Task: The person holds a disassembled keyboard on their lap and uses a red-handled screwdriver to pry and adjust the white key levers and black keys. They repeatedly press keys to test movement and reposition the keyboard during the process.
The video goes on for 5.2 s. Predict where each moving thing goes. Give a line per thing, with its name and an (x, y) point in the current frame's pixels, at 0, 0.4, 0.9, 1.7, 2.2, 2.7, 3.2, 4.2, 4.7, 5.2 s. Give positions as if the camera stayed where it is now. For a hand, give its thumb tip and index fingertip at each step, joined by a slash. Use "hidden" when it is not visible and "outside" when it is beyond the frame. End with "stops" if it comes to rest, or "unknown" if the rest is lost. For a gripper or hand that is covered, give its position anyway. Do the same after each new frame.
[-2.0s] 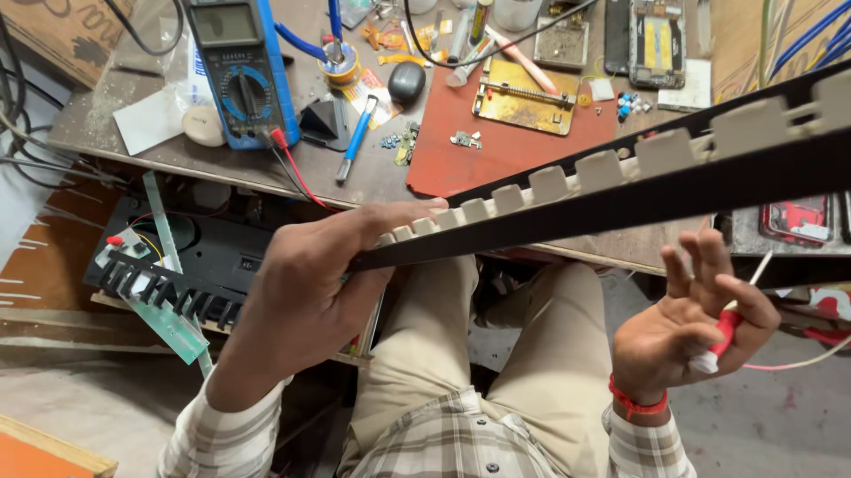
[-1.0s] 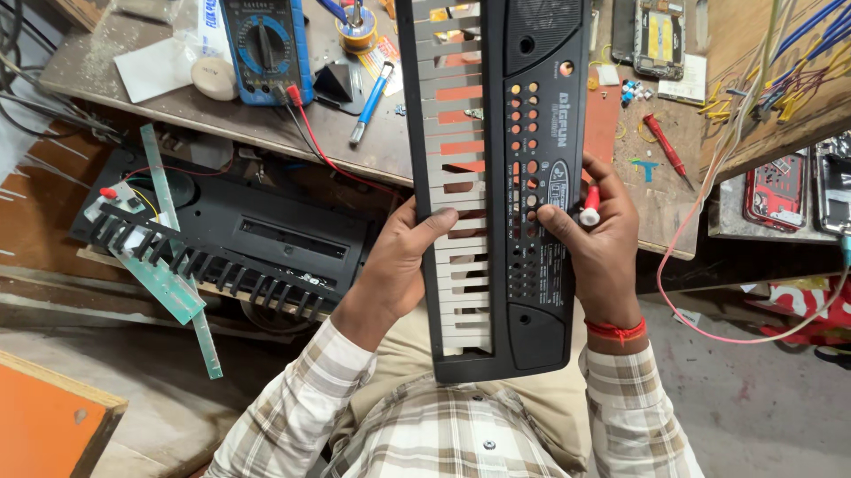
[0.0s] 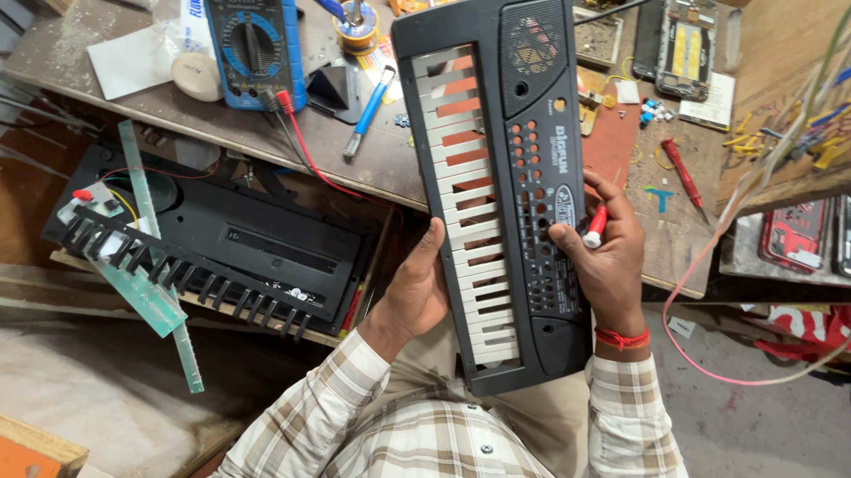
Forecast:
black keyboard top casing: (505, 189) (508, 188) (507, 185) (505, 185) (506, 183) (512, 187) (516, 187) (525, 185) (518, 186) (517, 188)
white piano key strip: (468, 203) (472, 202) (471, 198) (468, 199) (467, 197) (472, 202) (475, 204) (380, 212) (442, 209) (459, 205)
red screwdriver with white cap: (598, 222) (600, 220) (600, 218) (600, 216) (602, 215) (612, 209) stops
left hand: (437, 221)/(486, 212) (435, 220)/(487, 213) (432, 217)/(484, 212) (446, 227)/(482, 213) (452, 229)/(477, 211) (433, 223)/(487, 217) (424, 219)/(500, 234) (365, 234)/(397, 215) (425, 239)/(447, 214) (434, 237)/(460, 211)
right hand: (551, 225)/(580, 173) (553, 223)/(579, 173) (554, 221)/(581, 171) (559, 218)/(579, 169) (558, 214)/(580, 169) (575, 210)/(587, 165) stops

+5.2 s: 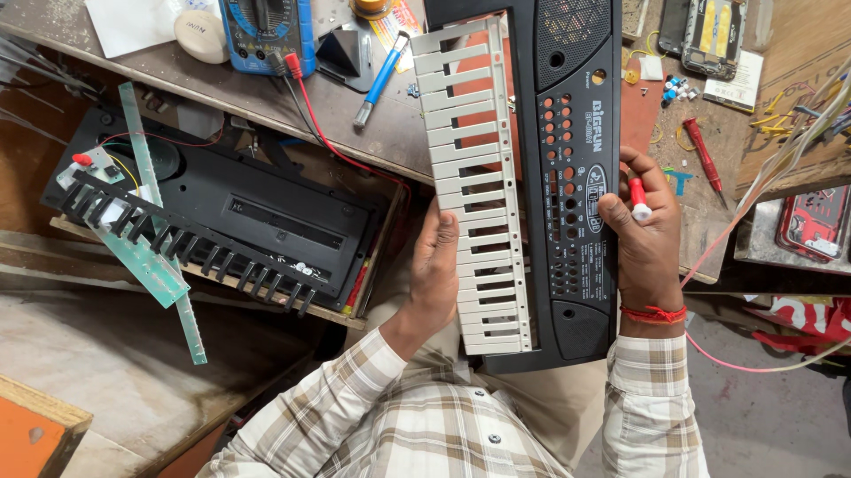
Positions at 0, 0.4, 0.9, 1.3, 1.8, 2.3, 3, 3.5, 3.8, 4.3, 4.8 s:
black keyboard top casing: (535, 170) (535, 168) (531, 167) (536, 167) (532, 165) (641, 153) (630, 165) (553, 135) (528, 162) (517, 165) (514, 167)
white piano key strip: (473, 186) (477, 184) (476, 184) (478, 182) (474, 180) (576, 145) (632, 201) (549, 188) (532, 207) (518, 218) (518, 218)
red screwdriver with white cap: (637, 194) (637, 193) (634, 191) (636, 190) (633, 192) (654, 197) (597, 230) (570, 246) (556, 253) (604, 328) (596, 291)
left hand: (447, 217)/(474, 191) (455, 212)/(478, 191) (434, 210)/(475, 191) (433, 208)/(478, 196) (468, 214)/(483, 199) (506, 250)/(493, 213) (572, 259)/(583, 221) (531, 209)/(539, 196) (532, 229)/(539, 212) (524, 227)/(528, 215) (525, 265)/(533, 223)
right hand: (601, 194)/(615, 149) (600, 195)/(614, 149) (598, 193)/(612, 148) (601, 190)/(614, 147) (599, 192)/(612, 151) (629, 204)/(631, 151) (530, 205)/(554, 178) (477, 211)/(487, 171) (534, 240)/(531, 210) (622, 310)/(578, 307) (582, 269)/(574, 290)

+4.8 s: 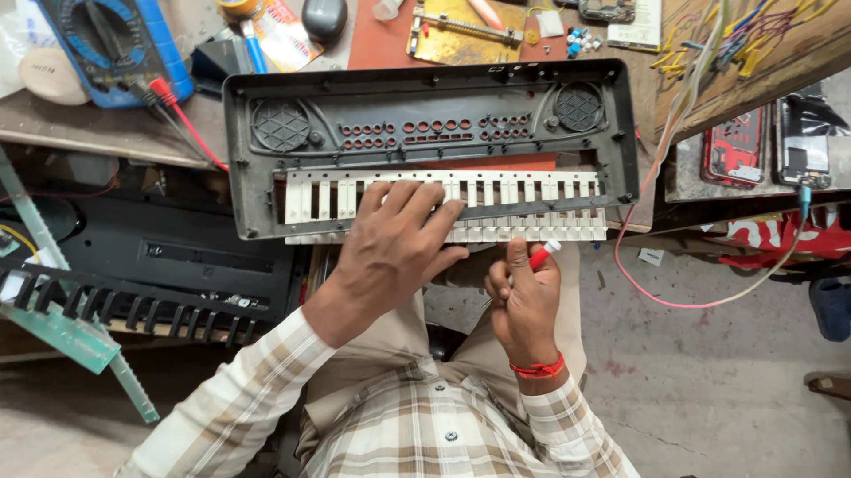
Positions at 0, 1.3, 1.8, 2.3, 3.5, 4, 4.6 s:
black keyboard top casing: (429, 151) (441, 154) (457, 154) (459, 148) (461, 143) (457, 140) (452, 144)
white piano key strip: (445, 202) (454, 196) (466, 198) (464, 195) (466, 185) stops
red screwdriver with white cap: (537, 259) (541, 248) (547, 249) (549, 246) (548, 242) stops
left hand: (458, 249)/(455, 206) (464, 229)/(459, 215) (262, 271)/(277, 281) (288, 232)/(299, 220) (295, 240)/(314, 236) (298, 240)/(318, 234) (298, 241)/(313, 228)
right hand: (521, 240)/(517, 262) (520, 228)/(513, 248) (523, 235)/(521, 244) (525, 228)/(522, 236) (527, 220)/(523, 232) (534, 212)/(534, 238) (533, 213)/(528, 235)

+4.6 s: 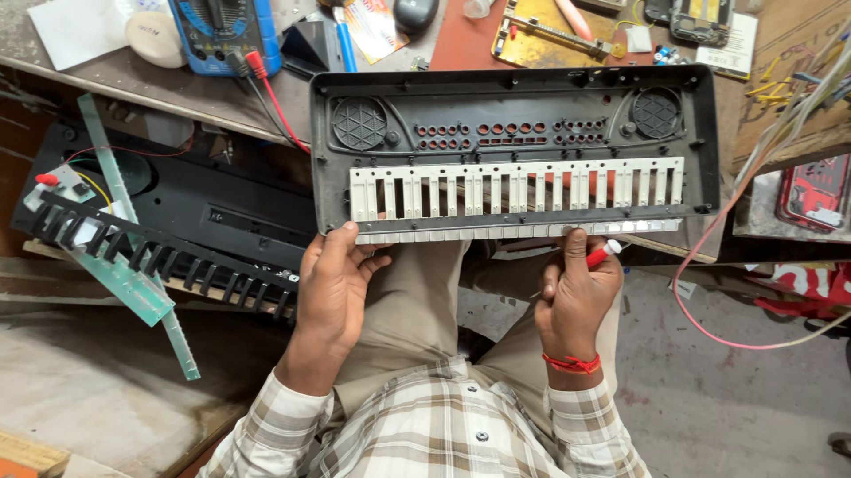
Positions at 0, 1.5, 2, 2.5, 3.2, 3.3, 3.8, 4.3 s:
red screwdriver with white cap: (594, 258) (578, 261) (554, 266) (574, 263) (586, 263) stops
left hand: (349, 227)/(364, 216) (480, 246)/(481, 219) (492, 230)/(501, 218) (502, 239)/(509, 224) (500, 243)/(512, 228) (496, 245)/(510, 231) (494, 250)/(507, 234) (486, 317)/(462, 315)
right hand: (582, 230)/(574, 252) (564, 234)/(556, 245) (533, 242)/(530, 249) (553, 237)/(550, 249) (568, 237)/(565, 249) stops

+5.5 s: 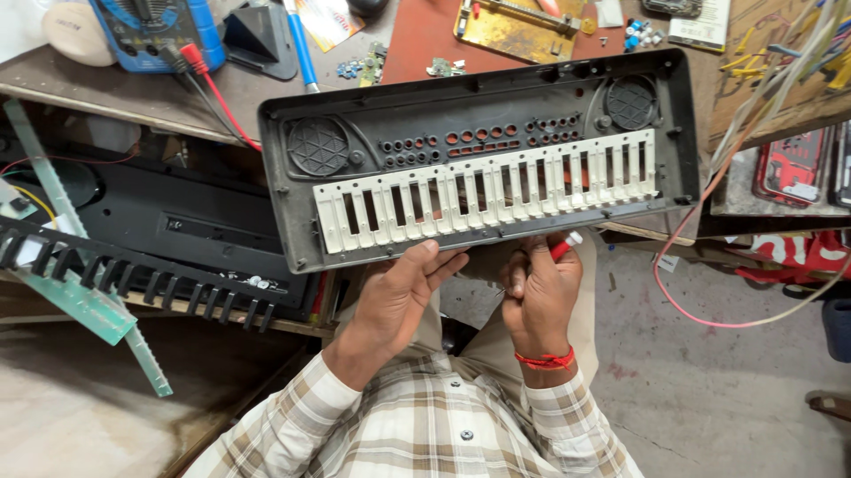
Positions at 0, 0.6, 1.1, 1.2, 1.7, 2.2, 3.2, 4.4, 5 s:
black keyboard top casing: (484, 159) (491, 155) (496, 155) (495, 154) (490, 153) (500, 151) (499, 150) (495, 151) (491, 148)
white piano key strip: (488, 193) (497, 190) (500, 191) (499, 189) (493, 190) (503, 186) (506, 185) (501, 185) (494, 184)
red screwdriver with white cap: (558, 250) (561, 248) (543, 259) (541, 271) (446, 234) (373, 175) (369, 160) (360, 172) (418, 135)
left hand: (429, 247)/(448, 228) (430, 245)/(449, 248) (347, 256)/(364, 241) (347, 253)/(367, 242) (345, 250)/(374, 242) (352, 251)/(359, 246) (354, 252)/(355, 247) (352, 242)/(367, 234) (342, 243)/(370, 228)
right hand: (535, 230)/(534, 244) (544, 223)/(539, 244) (556, 223)/(533, 248) (563, 236)/(528, 247) (427, 222)/(417, 205) (352, 199)/(353, 177) (349, 181)/(361, 159) (350, 175)/(350, 169) (380, 152)/(380, 139)

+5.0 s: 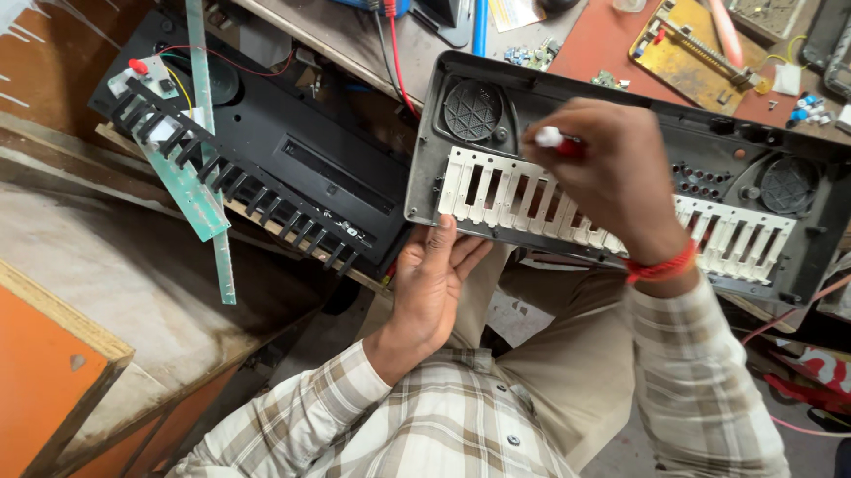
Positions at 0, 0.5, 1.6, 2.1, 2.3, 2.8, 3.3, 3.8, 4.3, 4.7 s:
red screwdriver with white cap: (564, 145) (593, 170) (577, 169) (555, 174) (551, 172) (546, 168) (573, 154) (602, 200) (576, 204) (579, 202)
left hand: (443, 223)/(468, 217) (493, 240)/(512, 241) (490, 240)/(506, 239) (496, 239)/(515, 242) (495, 236)/(510, 241) (497, 234)/(517, 242) (500, 237)/(518, 238) (511, 240)/(521, 235) (507, 243)/(522, 242) (508, 243)/(521, 246)
right hand: (520, 149)/(524, 137) (553, 181)/(564, 163) (549, 180)/(563, 159) (550, 181)/(526, 156) (545, 175)/(522, 158) (532, 166)/(538, 162) (546, 162)/(554, 146) (554, 213)/(568, 172) (541, 217)/(544, 179) (542, 215)/(545, 179)

